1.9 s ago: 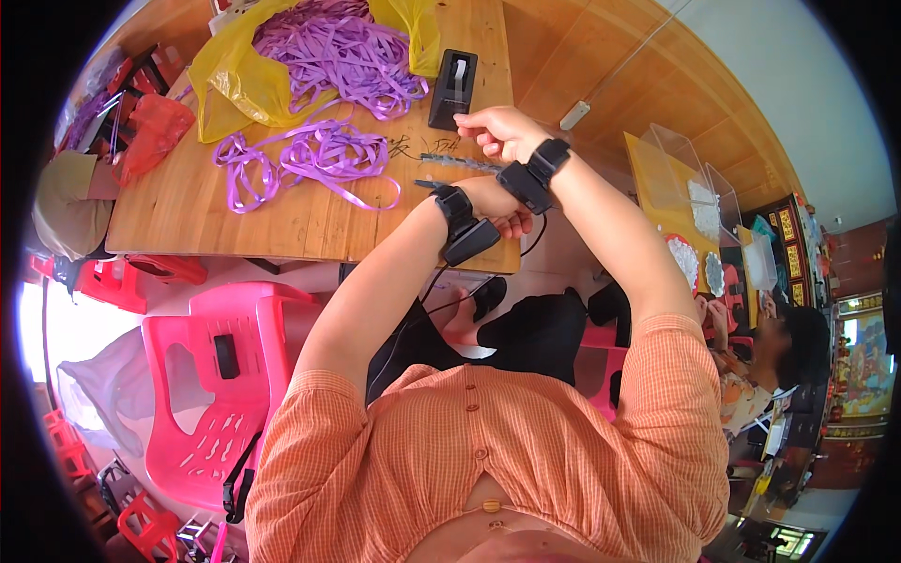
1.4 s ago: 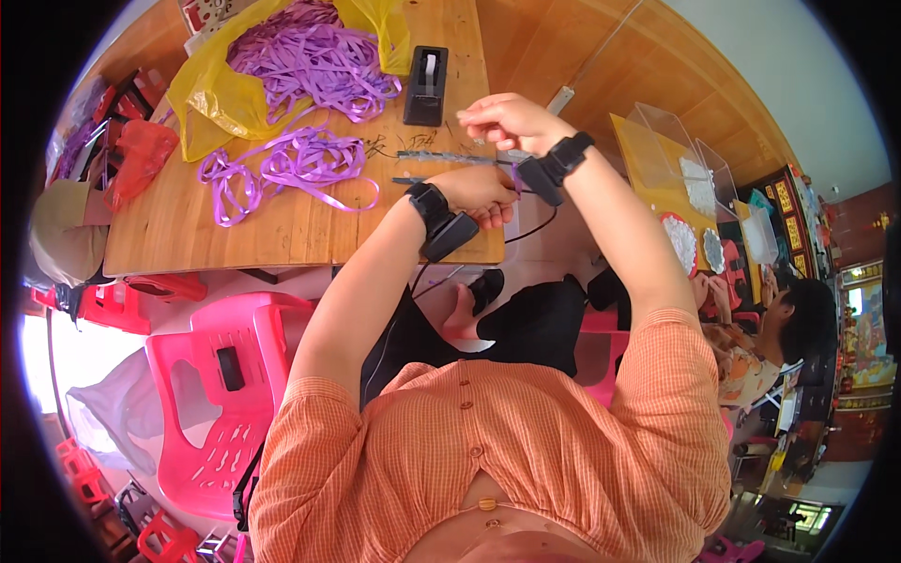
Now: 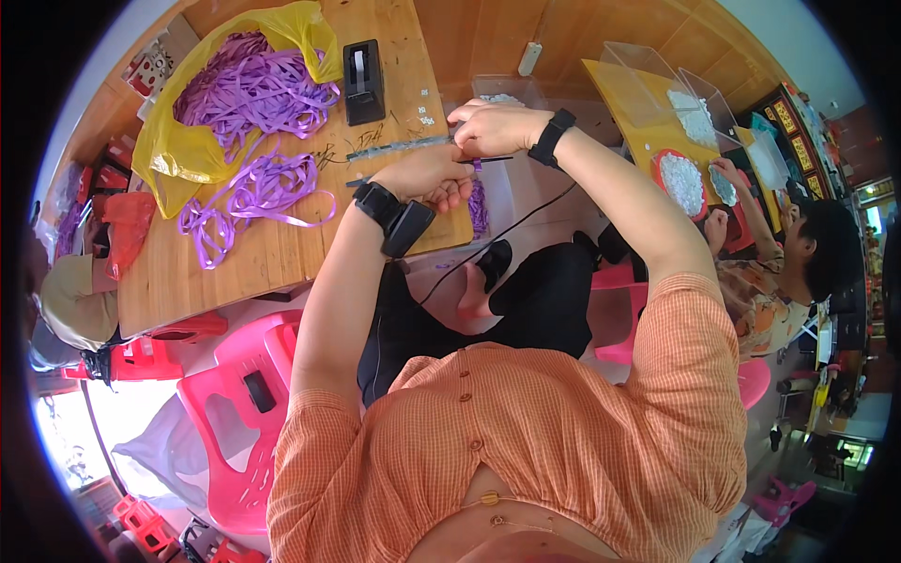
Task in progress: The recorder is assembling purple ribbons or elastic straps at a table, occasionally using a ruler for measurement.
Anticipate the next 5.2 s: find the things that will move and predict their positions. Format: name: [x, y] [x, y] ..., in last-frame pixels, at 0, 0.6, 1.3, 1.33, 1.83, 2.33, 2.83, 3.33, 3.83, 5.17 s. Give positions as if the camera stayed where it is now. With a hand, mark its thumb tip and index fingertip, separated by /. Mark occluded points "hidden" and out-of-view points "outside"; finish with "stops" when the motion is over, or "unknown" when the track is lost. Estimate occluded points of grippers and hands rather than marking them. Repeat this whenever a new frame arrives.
purple ribbon: [476, 163] [472, 154] [471, 154] [470, 154] [476, 152] [472, 153] [472, 152] [502, 165] hidden hidden
purple ribbon: [308, 222] [308, 222] [308, 222] [308, 222] [308, 222] [308, 222] [308, 222] [304, 221] [305, 275] [497, 195]
left hand: [471, 172]/[473, 174] [465, 173]/[475, 172] [465, 172]/[474, 172] [466, 172]/[474, 170] [468, 172]/[474, 168] [466, 171]/[470, 178] [464, 172]/[474, 169] [419, 191]/[426, 178] [417, 266]/[413, 259] [448, 183]/[457, 201]
right hand: [474, 149]/[470, 152] [492, 142]/[475, 155] [484, 136]/[459, 149] [486, 134]/[459, 148] [477, 135]/[474, 153] [481, 141]/[471, 149] [475, 135]/[456, 145] [515, 153]/[520, 149] [483, 241]/[465, 209] [548, 228]/[538, 222]

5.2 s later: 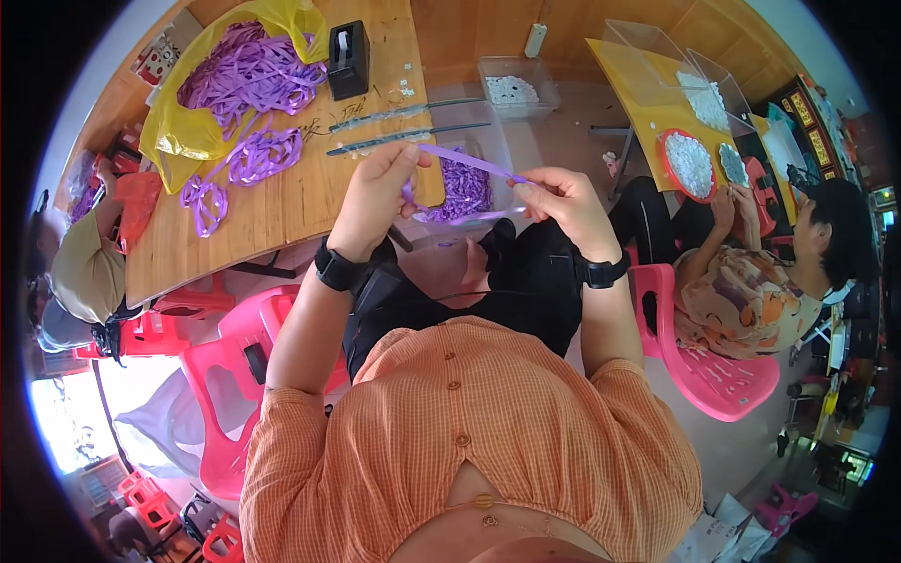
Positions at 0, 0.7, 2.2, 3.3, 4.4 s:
purple ribbon: [467, 159] [485, 210] [475, 116] [470, 104] [475, 85]
left hand: [413, 147]/[425, 166] [408, 173]/[418, 178] [457, 174]/[469, 163] [451, 108]/[443, 101] [464, 96]/[452, 92]
right hand: [521, 191]/[513, 187] [539, 177]/[528, 164] [469, 100]/[456, 92] [470, 102]/[458, 93] [484, 83]/[471, 76]

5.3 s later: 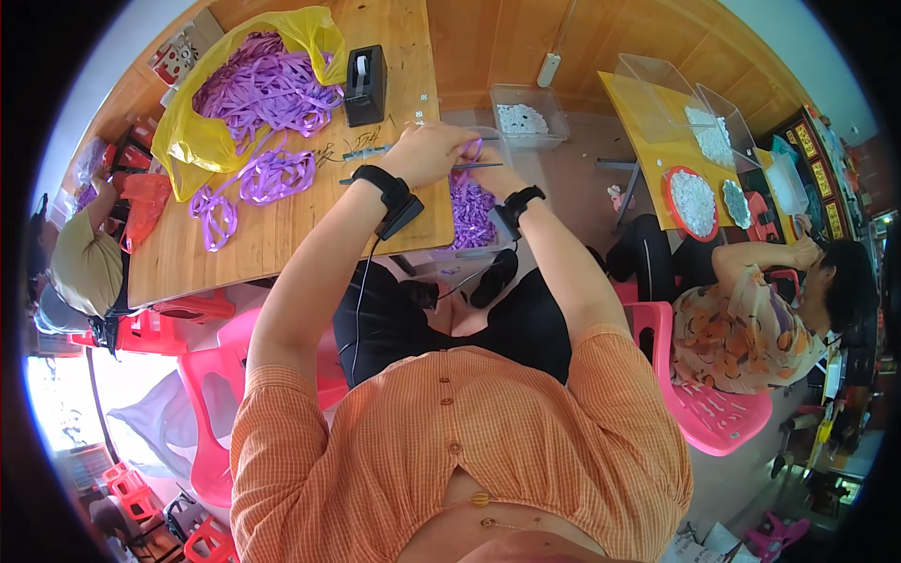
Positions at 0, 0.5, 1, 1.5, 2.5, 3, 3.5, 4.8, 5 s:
purple ribbon: [472, 155] [458, 203] [460, 216] [462, 221] [470, 215] [473, 229] [471, 243] [490, 272] [482, 275]
left hand: [459, 152]/[473, 142] [452, 152]/[468, 133] [458, 283]/[455, 274] [456, 298]/[460, 292] [491, 283]/[480, 285] [485, 294]/[477, 297] [486, 318]/[482, 332] [457, 232]/[479, 226] [454, 260]/[467, 284]
right hand: [453, 160]/[444, 159] [448, 256]/[447, 268] [452, 295]/[449, 303] [459, 265]/[460, 281] [472, 239]/[470, 235] [478, 211]/[467, 215] [472, 205]/[462, 204] [522, 259]/[531, 270] [537, 260]/[541, 270]

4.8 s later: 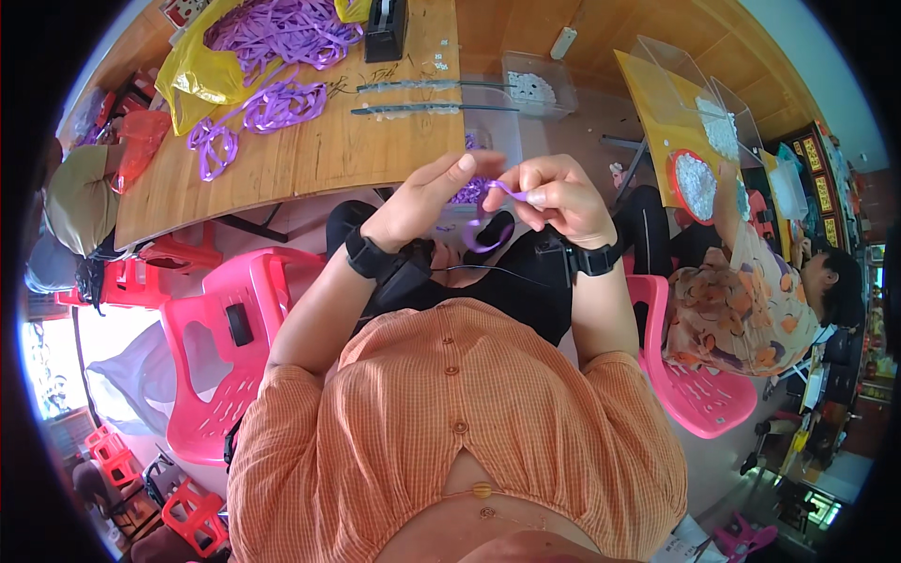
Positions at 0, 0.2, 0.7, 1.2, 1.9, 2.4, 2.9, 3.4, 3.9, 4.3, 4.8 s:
purple ribbon: [500, 204] [490, 207] [449, 223] [466, 219] [442, 214] [373, 184] [369, 194] [423, 230] [408, 205] [406, 212] [418, 238]
left hand: [470, 160]/[490, 160] [463, 190]/[474, 216] [435, 171]/[463, 207] [431, 185]/[445, 216] [418, 195]/[435, 229] [177, 190]/[183, 193] [164, 205]/[173, 203] [327, 163]/[346, 159] [390, 178]/[393, 170] [391, 184]/[394, 175] [427, 192]/[426, 187]
right hand: [534, 193]/[541, 206] [549, 195]/[551, 207] [480, 178]/[481, 206] [507, 185]/[496, 219] [489, 210]/[483, 230] [627, 215]/[618, 231] [641, 187]/[633, 201] [532, 175]/[523, 160] [418, 170]/[418, 158] [418, 180]/[416, 165] [448, 183]/[439, 178]

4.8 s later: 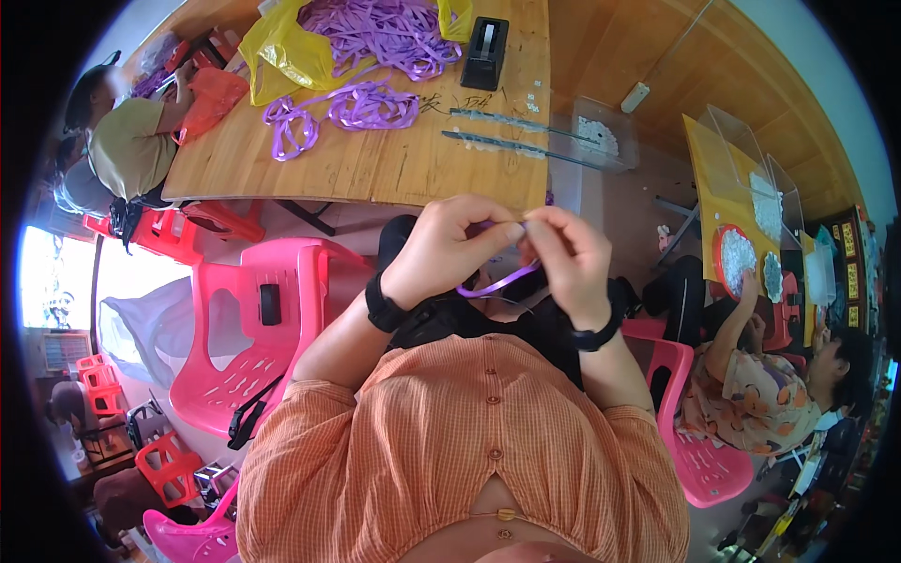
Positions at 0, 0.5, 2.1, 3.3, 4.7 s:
purple ribbon: [493, 274] [558, 268] [543, 205] [546, 224] [583, 110]
left hand: [511, 234]/[509, 228] [586, 259]/[600, 233] [571, 164]/[576, 146] [536, 289]/[525, 294] [593, 87]/[592, 69]
right hand: [531, 229]/[523, 222] [578, 232]/[572, 219] [520, 254]/[517, 264] [549, 203]/[537, 207] [587, 95]/[581, 85]

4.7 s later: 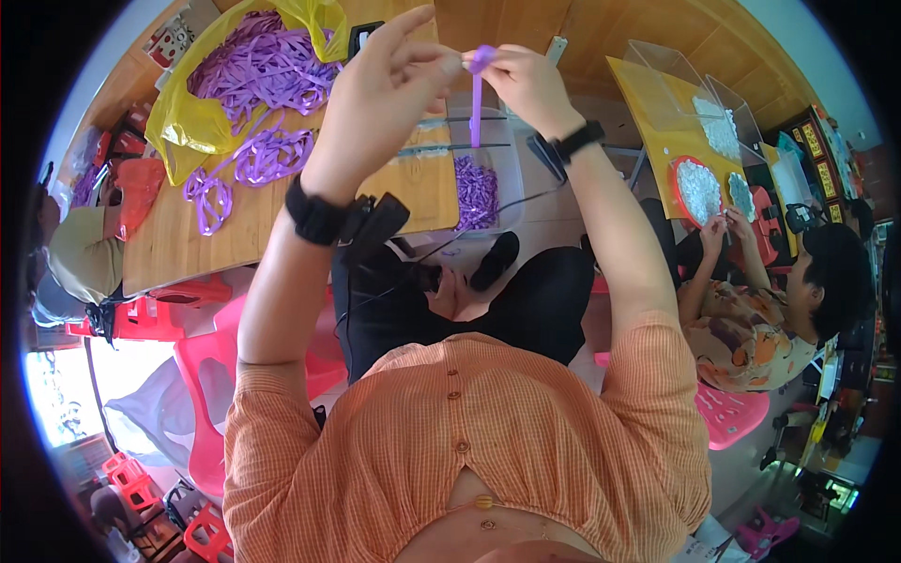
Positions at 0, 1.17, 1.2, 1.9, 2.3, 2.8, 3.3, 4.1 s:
purple ribbon: [479, 91] [471, 140] [468, 141] [477, 174] [474, 136] [473, 117] [475, 120] [473, 135]
left hand: [458, 74]/[459, 52] [470, 120]/[463, 117] [470, 119]/[462, 117] [466, 115]/[464, 113] [462, 114]/[462, 113] [460, 108]/[456, 110] [466, 113]/[470, 109] [465, 115]/[461, 113]
right hand: [479, 74]/[470, 65] [455, 165]/[458, 162] [455, 164]/[458, 162] [489, 253]/[476, 236] [515, 180]/[494, 159] [472, 91]/[464, 86] [473, 96]/[467, 93] [476, 154]/[467, 159]

